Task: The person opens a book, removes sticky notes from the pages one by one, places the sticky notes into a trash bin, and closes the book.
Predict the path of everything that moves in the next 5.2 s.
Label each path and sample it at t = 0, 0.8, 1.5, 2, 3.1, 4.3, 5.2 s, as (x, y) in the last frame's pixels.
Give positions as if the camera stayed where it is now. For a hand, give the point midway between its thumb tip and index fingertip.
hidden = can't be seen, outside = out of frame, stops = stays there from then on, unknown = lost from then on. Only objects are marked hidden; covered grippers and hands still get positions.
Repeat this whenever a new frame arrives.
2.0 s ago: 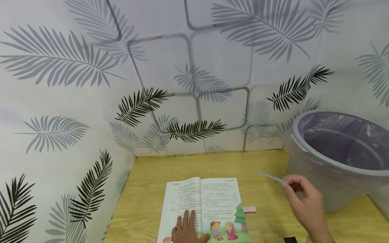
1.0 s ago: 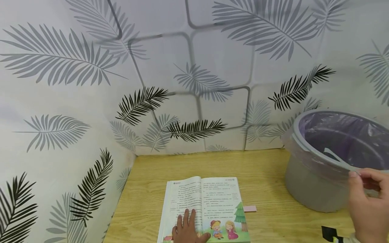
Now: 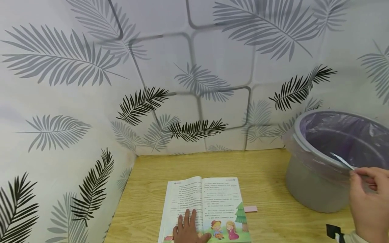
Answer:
right hand: (345, 167) (344, 167) (343, 167) (343, 166) (344, 163) (275, 189) (244, 204)

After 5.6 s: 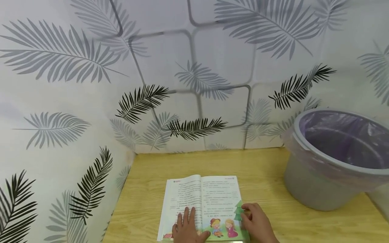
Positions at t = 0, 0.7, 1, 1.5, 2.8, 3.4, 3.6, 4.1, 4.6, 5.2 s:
right hand: (238, 204) (237, 203) (237, 202) (237, 202) (225, 196) (213, 203) (209, 208) (203, 216) (215, 216) (221, 219)

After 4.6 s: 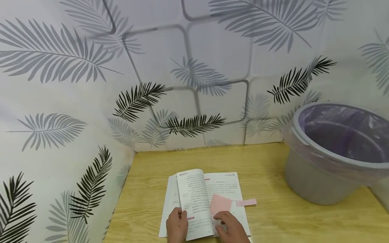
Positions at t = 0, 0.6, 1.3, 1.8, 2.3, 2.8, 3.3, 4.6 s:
left hand: (187, 204) (187, 202) (199, 201) (200, 201) (201, 202) (202, 204) stops
right hand: (215, 213) (222, 215) (221, 219) (221, 219) (222, 219) (221, 216) (223, 205) (224, 199)

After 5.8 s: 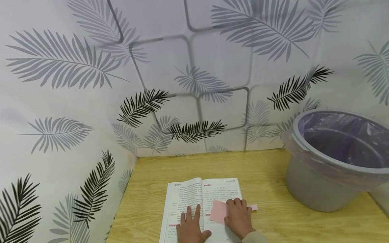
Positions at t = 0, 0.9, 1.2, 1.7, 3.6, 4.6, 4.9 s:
pink square sticky note: (219, 212) (218, 213) (218, 213) (218, 210) (222, 199) (224, 193) (226, 191)
right hand: (225, 203) (224, 206) (224, 206) (224, 207) (228, 196) (230, 191) (232, 189)

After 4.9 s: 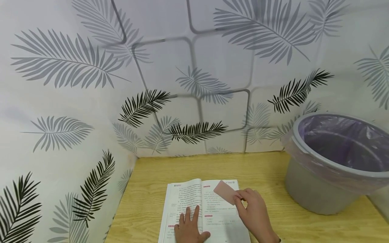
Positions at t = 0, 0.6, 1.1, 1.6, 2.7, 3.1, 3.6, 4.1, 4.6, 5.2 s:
pink square sticky note: (226, 192) (230, 188) (234, 185) (247, 178) (319, 149) (346, 148) (337, 153) (331, 155) (330, 156) (328, 158)
right hand: (232, 190) (236, 187) (241, 184) (253, 177) (323, 153) (348, 155) (344, 159) (339, 159) stops

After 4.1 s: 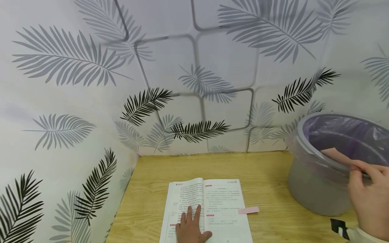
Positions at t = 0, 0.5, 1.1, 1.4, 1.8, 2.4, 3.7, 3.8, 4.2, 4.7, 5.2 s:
right hand: (346, 160) (345, 160) (343, 162) (343, 161) (342, 161) (295, 173) (256, 193) (255, 193) (251, 198) (247, 198) (244, 199)

